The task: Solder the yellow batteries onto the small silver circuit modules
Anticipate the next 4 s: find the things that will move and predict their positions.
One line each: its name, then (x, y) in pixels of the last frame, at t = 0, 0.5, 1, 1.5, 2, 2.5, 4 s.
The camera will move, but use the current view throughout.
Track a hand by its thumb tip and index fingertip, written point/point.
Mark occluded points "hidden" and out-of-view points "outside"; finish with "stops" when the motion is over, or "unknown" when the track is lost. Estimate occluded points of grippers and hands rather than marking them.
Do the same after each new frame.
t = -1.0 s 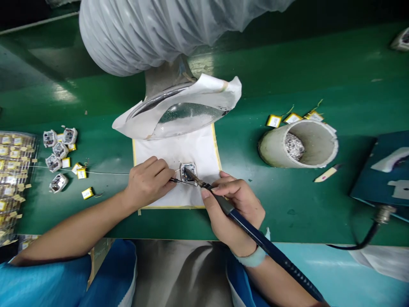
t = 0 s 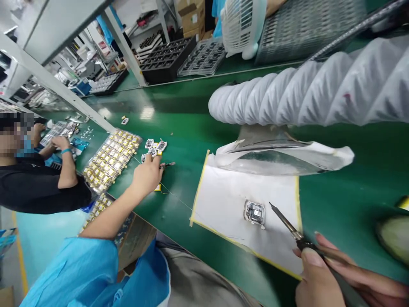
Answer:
soldering iron with dark blue handle: outside outside outside (339, 293) (362, 301) outside outside
metal tweezers: (166, 165) (194, 175) (182, 176) (219, 196) (218, 189) (231, 181) (229, 197)
small yellow battery: (187, 185) (196, 193) (195, 194) (244, 207) (233, 198) (238, 200) hidden
left hand: (162, 168)/(163, 163) (195, 179)/(194, 176) (192, 181)/(189, 174) (237, 206)/(228, 202) (233, 198)/(231, 194) (242, 186)/(249, 181) (248, 203)/(255, 203)

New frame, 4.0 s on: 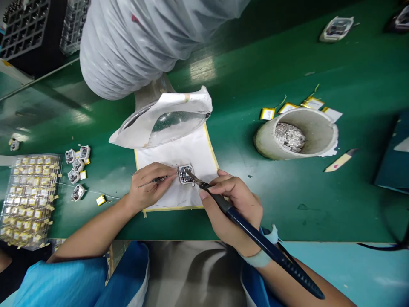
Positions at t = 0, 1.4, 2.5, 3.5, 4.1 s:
soldering iron with dark blue handle: (246, 225) (243, 225) (245, 224) (246, 227) (256, 221)
metal tweezers: (157, 180) (152, 173) (151, 171) (156, 171) (173, 175)
small silver circuit module: (185, 174) (185, 174) (185, 174) (185, 174) (181, 183)
left hand: (175, 175)/(176, 174) (174, 171)/(168, 178) (172, 172)/(171, 170) (176, 170)/(176, 171) (177, 191)/(177, 178)
right hand: (203, 189)/(211, 194) (201, 188)/(209, 194) (204, 187)/(211, 193) (204, 187)/(212, 193) (217, 189)/(229, 194)

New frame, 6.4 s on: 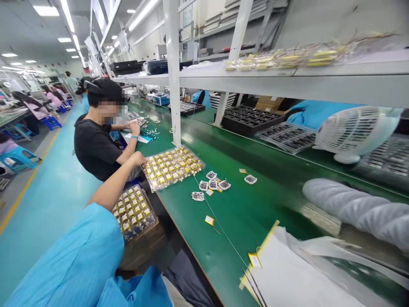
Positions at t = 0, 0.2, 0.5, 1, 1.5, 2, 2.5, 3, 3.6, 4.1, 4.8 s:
small yellow battery: hidden hidden hidden hidden (178, 161) (283, 259) (261, 211) (274, 238) stops
small yellow battery: hidden hidden hidden hidden hidden hidden hidden hidden (278, 247) (239, 198) (246, 212)
left hand: (152, 156)/(148, 154) (152, 157)/(147, 155) (152, 156)/(149, 156) (156, 150)/(153, 148) (185, 165)/(181, 164) (315, 278)/(295, 261) (290, 227)/(269, 222) (228, 197)/(229, 192) (296, 265)/(276, 249) (259, 206)/(239, 199) (270, 224)/(256, 220)

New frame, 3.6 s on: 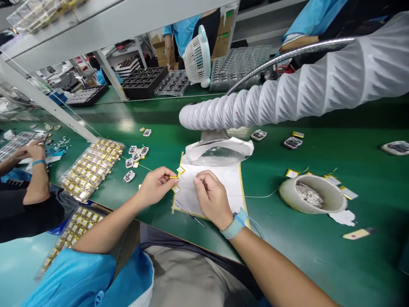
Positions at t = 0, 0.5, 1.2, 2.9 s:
small yellow battery: (173, 177) (143, 162) (156, 168) hidden
left hand: (182, 181)/(175, 179) (153, 160)/(147, 163) (168, 166)/(167, 168) (94, 141)/(92, 140)
right hand: (191, 179)/(192, 188) (169, 197)/(171, 206) (177, 186)/(184, 202) (178, 186)/(176, 190)

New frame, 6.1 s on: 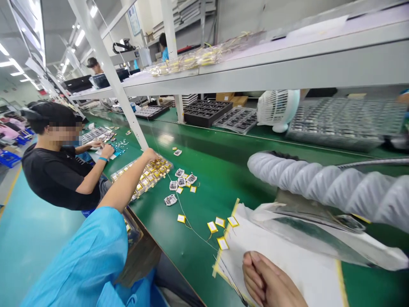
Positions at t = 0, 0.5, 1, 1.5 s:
small yellow battery: hidden (151, 162) (242, 233) (229, 208)
left hand: (162, 150)/(159, 150) (158, 157)/(156, 161) (250, 241)/(239, 221) (236, 210)/(224, 200)
right hand: (250, 250)/(244, 266) (246, 255)/(234, 262) (241, 246)/(233, 256) (248, 241)/(242, 259)

